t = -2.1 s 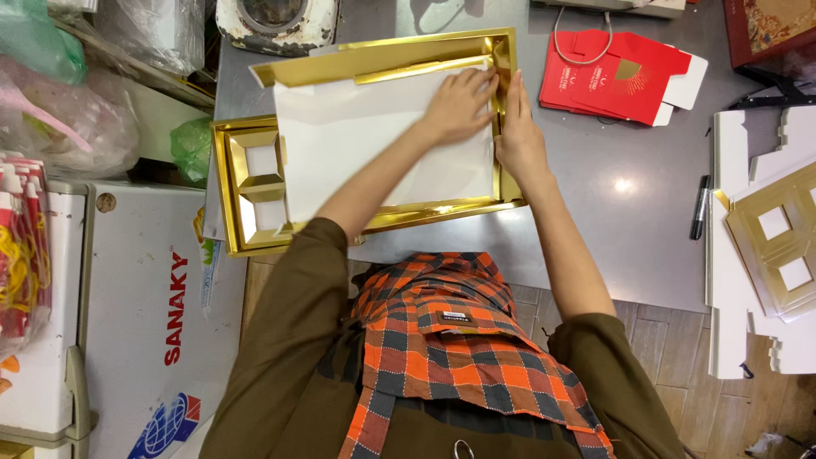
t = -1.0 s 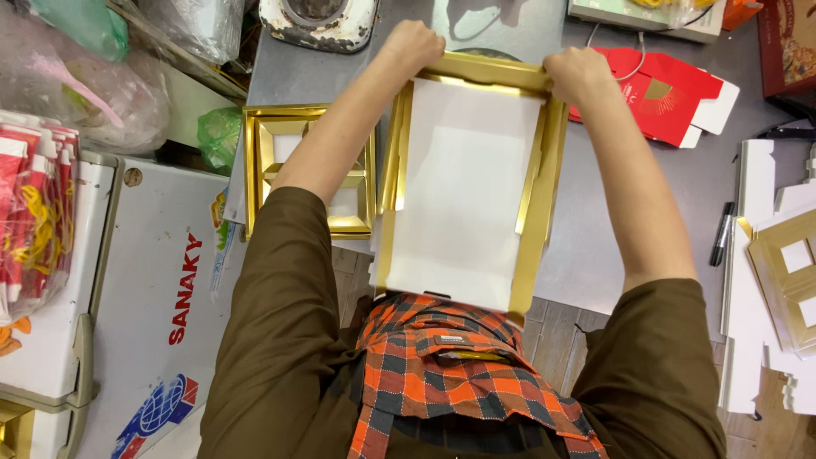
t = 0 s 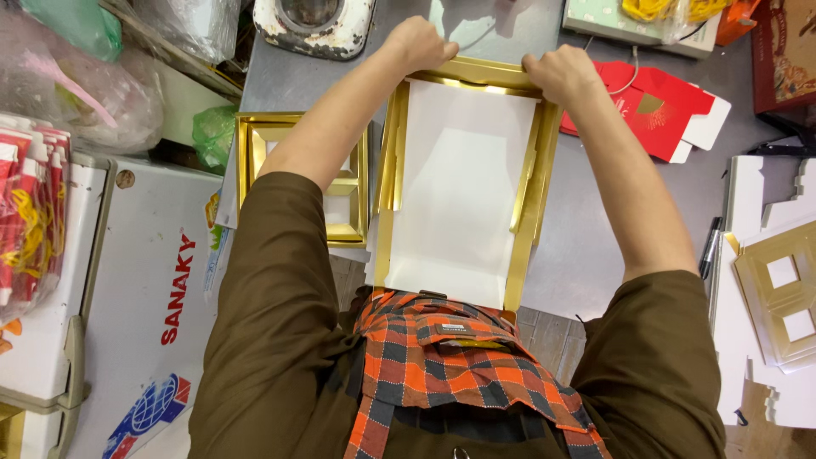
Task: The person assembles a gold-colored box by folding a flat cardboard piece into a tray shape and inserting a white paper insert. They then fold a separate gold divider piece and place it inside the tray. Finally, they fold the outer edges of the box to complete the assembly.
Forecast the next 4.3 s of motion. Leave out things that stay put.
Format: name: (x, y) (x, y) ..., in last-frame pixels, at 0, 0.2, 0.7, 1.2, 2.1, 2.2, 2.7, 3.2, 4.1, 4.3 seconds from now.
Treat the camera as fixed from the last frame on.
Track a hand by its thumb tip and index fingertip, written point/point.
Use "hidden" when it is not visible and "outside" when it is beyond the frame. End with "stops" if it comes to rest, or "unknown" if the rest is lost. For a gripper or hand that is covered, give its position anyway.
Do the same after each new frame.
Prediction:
gold cardboard box with white base: (462, 182) (467, 177) (468, 177) (460, 168) (452, 152) stops
left hand: (426, 51)/(440, 43) (415, 43)/(436, 14) (369, 259)/(382, 234) (393, 188)/(399, 165) (417, 200)/(451, 173) (415, 196)/(447, 170) (417, 195)/(446, 168) (417, 205)/(458, 190) (395, 267)/(384, 244) (404, 238)/(393, 240)
right hand: (551, 84)/(541, 66) (543, 69)/(542, 40) (548, 280)/(527, 252) (514, 247)/(529, 241) (480, 194)/(478, 191) (482, 192)/(480, 188) (484, 190)/(479, 184) (486, 197)/(483, 195) (465, 205)/(477, 205) (464, 204)/(478, 204)

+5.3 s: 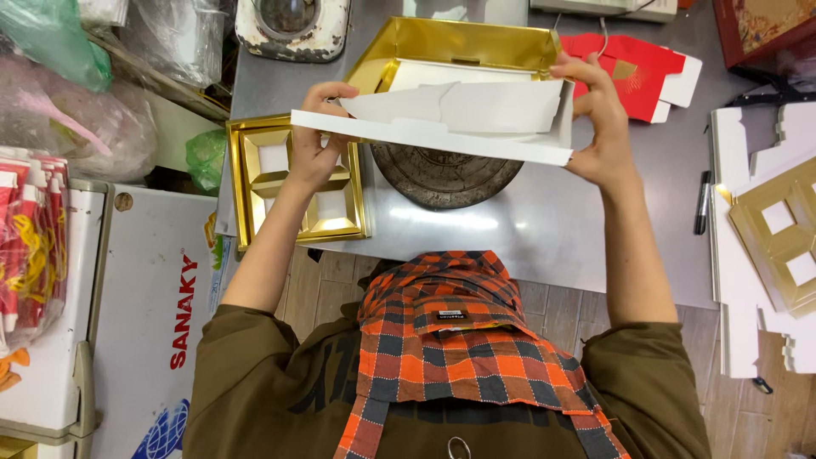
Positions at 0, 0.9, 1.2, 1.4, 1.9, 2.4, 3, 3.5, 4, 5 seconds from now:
gold cardboard box with white base: (449, 92) (460, 109) (466, 101) (457, 102) (463, 92) (465, 95) (469, 94) (471, 95) (459, 101) (463, 129)
left hand: (351, 126)/(350, 125) (370, 156)/(357, 124) (385, 175)/(380, 140) (394, 187)/(394, 150) (419, 168)/(424, 143) (418, 172)/(421, 162) (397, 166)/(399, 168) (404, 166)/(406, 157) (507, 213)/(501, 152) (404, 49)/(402, 29)
right hand: (536, 140)/(567, 116) (538, 170)/(573, 150) (528, 184)/(554, 164) (527, 181)/(546, 159) (533, 170)/(535, 144) (497, 177)/(507, 161) (526, 189)/(528, 175) (532, 173)/(533, 163) (530, 118)/(565, 73) (551, 74)/(549, 55)

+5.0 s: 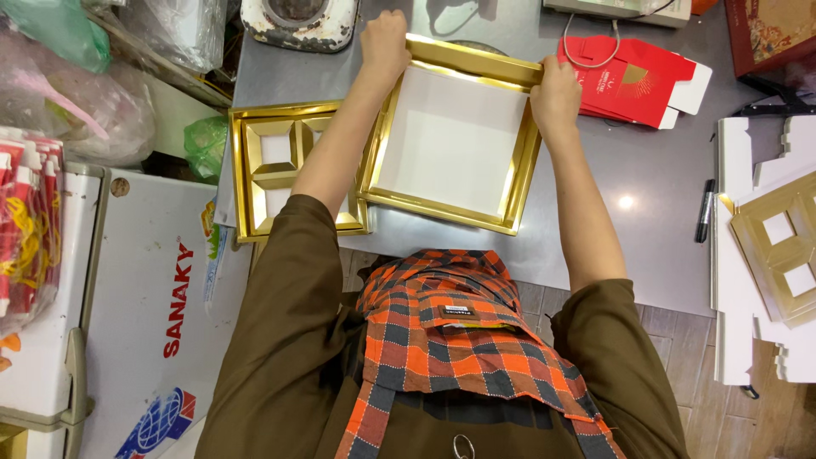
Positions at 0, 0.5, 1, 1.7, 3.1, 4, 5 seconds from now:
gold cardboard box with white base: (454, 135) (457, 161) (458, 167) (459, 176) (453, 122) (435, 146) (435, 146)
gold four-window divider: (784, 251) (784, 251) (784, 251) (784, 251) (784, 251) (784, 251) outside
left hand: (399, 50)/(397, 30) (394, 69)/(387, 65) (390, 73)/(390, 73) (389, 84)/(391, 80) (328, 216)/(307, 193) (472, 235)/(463, 229) (656, 259)/(658, 239)
right hand: (546, 85)/(544, 66) (538, 97)/(534, 93) (535, 110)/(517, 87) (532, 111)/(519, 98) (499, 199)/(535, 161) (546, 207)/(560, 191) (772, 274)/(786, 265)

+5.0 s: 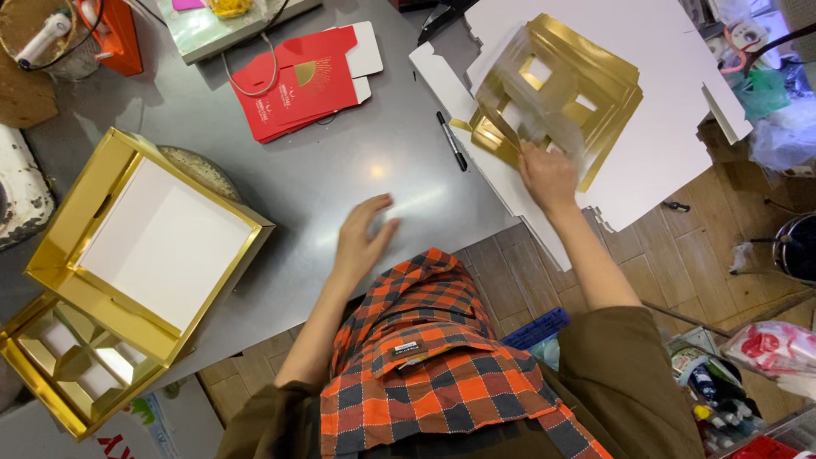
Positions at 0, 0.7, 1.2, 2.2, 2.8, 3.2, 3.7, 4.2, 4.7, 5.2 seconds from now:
gold four-window divider: (546, 99) (416, 250) (149, 373) (6, 431) (6, 436) (26, 405) (102, 384) (130, 357) (80, 391) (27, 386)
left hand: (396, 221)/(390, 202) (309, 204)/(312, 189) (308, 242)/(257, 189) (232, 267)/(207, 265) (163, 282)/(121, 264) (156, 240)/(124, 214) (268, 229)/(247, 213) (261, 242)/(243, 235) (217, 256)/(178, 234) (216, 244)/(154, 198)
right hand: (519, 156)/(523, 143) (501, 104)/(500, 62) (337, 206)/(335, 195) (244, 265)/(240, 251) (234, 240)/(239, 229) (229, 222)/(216, 199) (253, 219)/(250, 205) (286, 211)/(295, 205) (255, 229)/(258, 217) (234, 208)/(229, 188)

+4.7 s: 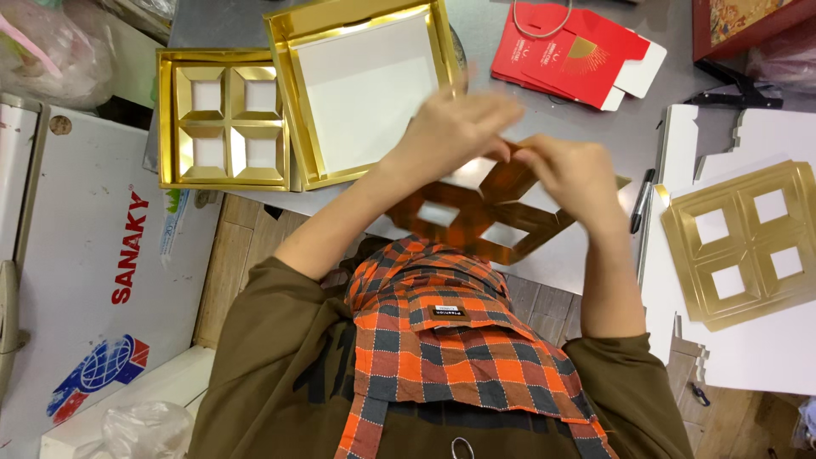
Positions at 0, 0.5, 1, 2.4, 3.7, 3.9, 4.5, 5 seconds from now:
gold four-window divider: (491, 204) (450, 166) (456, 182) (462, 177) (494, 196) (498, 193) (491, 199) (506, 202)
left hand: (506, 154)/(506, 112) (516, 145)/(542, 71) (498, 149)/(501, 112) (532, 152)/(554, 81) (463, 147)/(484, 104) (468, 141)/(486, 106) (480, 127)/(477, 126) (512, 100)/(509, 96)
right hand: (524, 153)/(529, 145) (536, 124)/(529, 102) (552, 133)/(552, 142) (553, 125)/(551, 103) (605, 131)/(593, 137) (595, 128)/(589, 126) (500, 139)/(500, 126) (523, 119)/(531, 81)

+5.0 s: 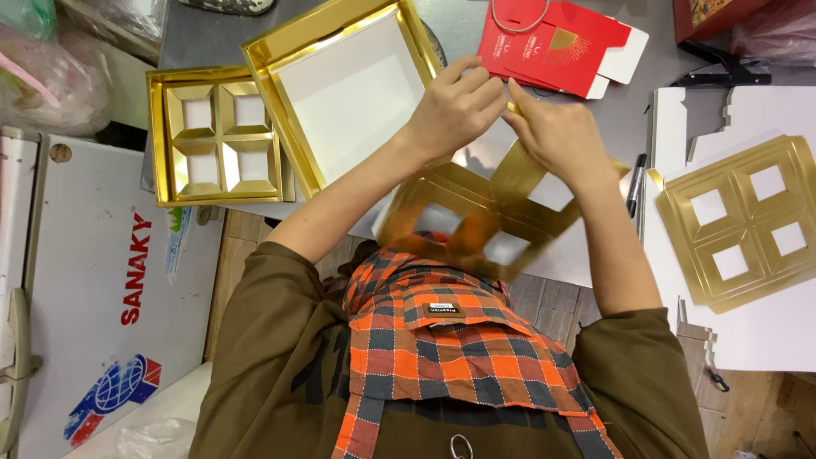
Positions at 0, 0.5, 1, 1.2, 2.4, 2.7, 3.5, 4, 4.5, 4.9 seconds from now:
gold four-window divider: (497, 201) (468, 208) (455, 212) (452, 218) (489, 201) (487, 202) (513, 117) (509, 125) (514, 176) (523, 151)
left hand: (495, 101)/(491, 98) (442, 112)/(436, 103) (497, 149)/(487, 129) (496, 140)/(483, 134) (472, 112)/(468, 103) (467, 111)/(462, 106) (477, 98)/(469, 86) (491, 115)/(511, 96) (472, 155)/(476, 146) (471, 159)/(472, 144)
right hand: (507, 119)/(512, 81) (532, 164)/(549, 130) (500, 163)/(522, 133) (502, 151)/(519, 139) (483, 134)/(493, 111) (480, 120)/(497, 119) (493, 120)/(527, 83) (487, 140)/(495, 118) (483, 176)/(497, 165) (484, 162)/(497, 153)

